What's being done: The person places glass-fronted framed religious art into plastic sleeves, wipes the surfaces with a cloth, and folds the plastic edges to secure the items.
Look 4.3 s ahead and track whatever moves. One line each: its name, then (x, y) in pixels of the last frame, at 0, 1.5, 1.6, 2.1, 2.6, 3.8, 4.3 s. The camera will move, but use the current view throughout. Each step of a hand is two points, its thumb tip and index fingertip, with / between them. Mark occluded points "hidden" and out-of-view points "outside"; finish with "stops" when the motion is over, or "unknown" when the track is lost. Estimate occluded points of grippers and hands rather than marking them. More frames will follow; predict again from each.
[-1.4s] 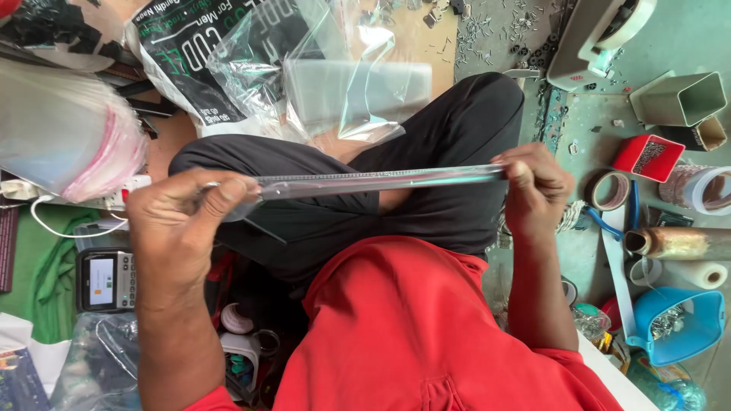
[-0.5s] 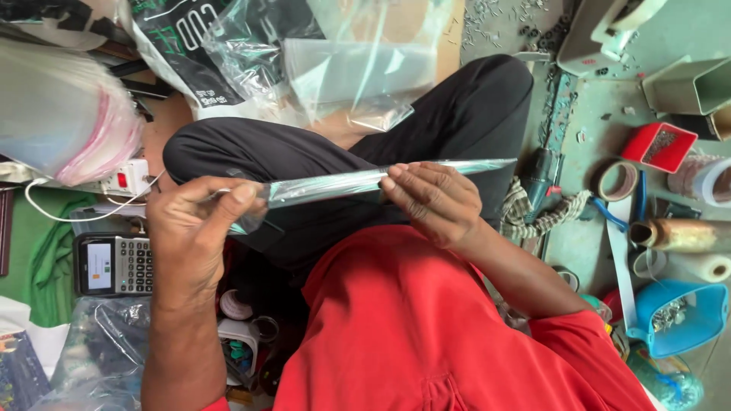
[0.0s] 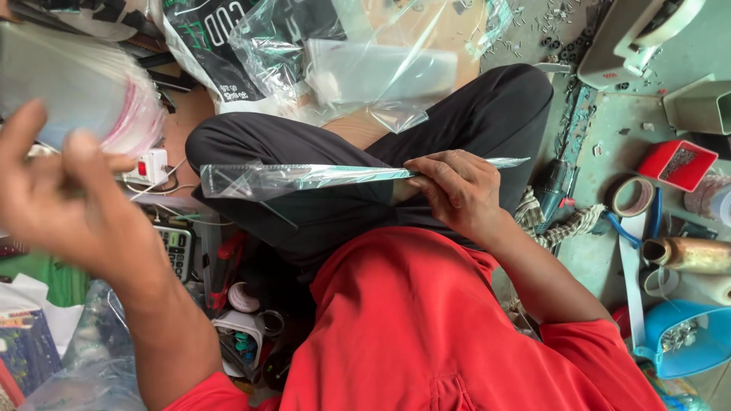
framed picture in plastic sleeve: (365, 176) (400, 137) (385, 141) (204, 95) (234, 108) (480, 67) (540, 81)
empty clear plastic sleeve: (417, 57) (623, 63) (625, 65) (620, 55) (378, 81) (376, 40) (376, 40)
left hand: (119, 143)/(106, 141) (298, 64)/(313, 59) (275, 75)/(299, 62) (49, 116)/(70, 101) (95, 104)/(109, 88) outside outside
right hand: (407, 177)/(413, 161) (700, 100)/(703, 109) (663, 98)/(653, 106) (494, 28)/(501, 18) (412, 157)/(398, 139) (635, 87)/(635, 97) (539, 34)/(539, 56)

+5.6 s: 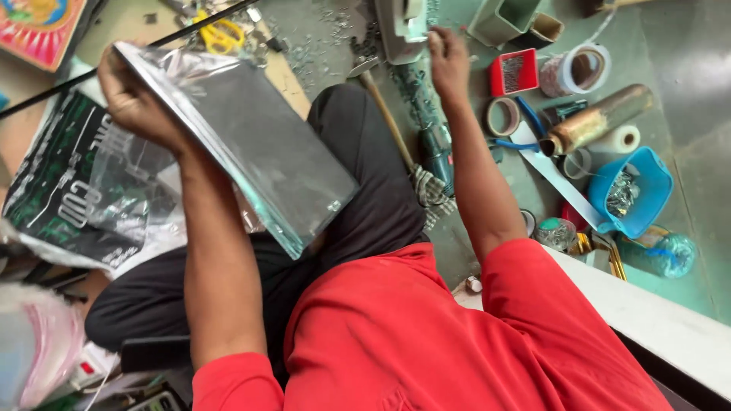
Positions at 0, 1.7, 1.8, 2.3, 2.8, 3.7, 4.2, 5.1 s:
framed picture in plastic sleeve: (246, 143) (250, 141) (258, 136) (245, 148) (274, 143) (248, 160) (317, 186) (298, 186)
left hand: (125, 48)/(131, 44) (183, 62)/(197, 87) (199, 102)/(210, 123) unknown
right hand: (434, 32)/(435, 27) (264, 219)/(292, 218) (271, 214)/(303, 210) (272, 220)/(299, 224) (285, 219)/(314, 213) (343, 164)/(355, 151) (325, 173)/(332, 134) (336, 169)/(327, 173)

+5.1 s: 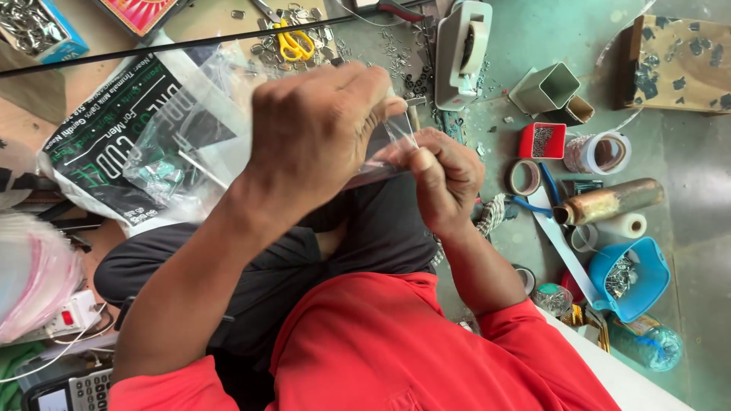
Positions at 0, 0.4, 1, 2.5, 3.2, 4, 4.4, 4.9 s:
framed picture in plastic sleeve: (375, 160) (371, 191) (359, 201) (335, 207) (314, 196) (311, 191) (268, 147) (327, 150)
left hand: (397, 102)/(370, 106) (418, 138)/(413, 145) (407, 165)/(401, 159) (344, 277)/(383, 251) (326, 262)/(378, 252) (341, 236)/(371, 221) (370, 159)/(374, 148) (225, 125)/(222, 87)
right hand: (412, 153)/(397, 158) (456, 161)/(448, 148) (396, 209)/(400, 172) (485, 84)/(477, 86) (374, 215)/(378, 228) (373, 240)/(398, 215) (385, 178)/(400, 154) (402, 176)/(418, 173)

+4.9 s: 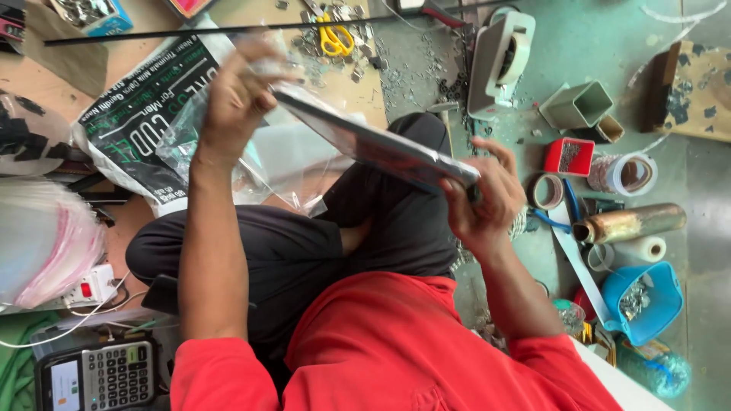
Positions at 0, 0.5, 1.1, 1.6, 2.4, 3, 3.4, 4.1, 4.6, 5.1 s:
framed picture in plastic sleeve: (371, 139) (352, 164) (347, 167) (335, 170) (313, 172) (330, 184) (331, 188) (332, 179) (267, 45) hidden
empty clear plastic sleeve: (286, 171) (286, 171) (286, 171) (286, 171) (286, 171) (286, 171) (286, 171) (286, 171) (286, 171) (264, 91)
left hand: (278, 103)/(277, 67) (290, 104)/(286, 116) (260, 110)/(255, 81) (281, 100)/(287, 94) (267, 91)/(279, 83) (282, 100)/(288, 89) (284, 114)/(289, 87) (288, 99)/(300, 82) (204, 97)/(213, 88) (274, 133)/(238, 139)
right hand: (440, 173)/(456, 173) (424, 200)/(434, 200) (427, 202)/(438, 199) (405, 222)/(413, 213) (522, 90)/(517, 92) (388, 110)/(386, 121) (305, 129)/(328, 142) (347, 138)/(367, 110) (324, 38)/(333, 51) unknown

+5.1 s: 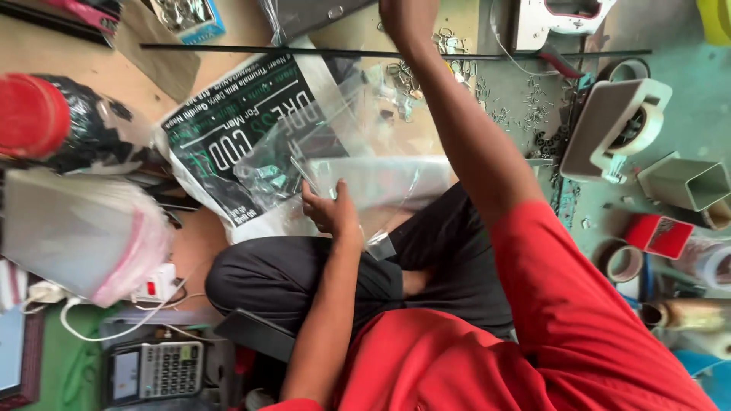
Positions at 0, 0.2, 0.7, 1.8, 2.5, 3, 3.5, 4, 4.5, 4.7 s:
empty clear plastic sleeve: (365, 194) (358, 218) (419, 334) (599, 300) (554, 371) (558, 386) (620, 352) (726, 315) outside (719, 340)
left hand: (341, 183)/(302, 182) (343, 193)/(306, 191) (327, 185)/(321, 184) (561, 303)/(575, 268) (613, 316)/(607, 301) (599, 299)/(609, 294) (609, 321)/(626, 318) (620, 328)/(631, 324) (613, 329)/(627, 326) (593, 312)/(600, 313)

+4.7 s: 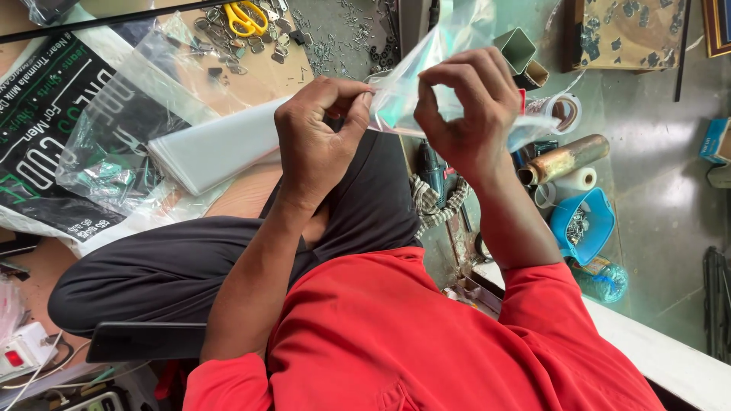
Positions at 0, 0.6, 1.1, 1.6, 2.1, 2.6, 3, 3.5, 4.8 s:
empty clear plastic sleeve: (445, 63) (426, 86) (453, 102) (445, 110) (415, 117) (404, 125) (402, 125) (380, 125) (348, 94)
left hand: (366, 96)/(367, 92) (350, 119)/(335, 110) (350, 142)/(355, 147) (348, 140)/(352, 144) (350, 137)/(351, 145) (342, 128)/(340, 135) (357, 153)/(355, 164) (318, 118)/(321, 125) (321, 138)/(307, 121)
right hand: (421, 84)/(427, 73) (382, 130)/(388, 123) (366, 151)/(368, 148) (353, 152)/(361, 144) (355, 154)/(362, 148) (351, 178)/(358, 171) (352, 176)/(355, 166) (364, 215)/(364, 202) (354, 173)/(346, 155)

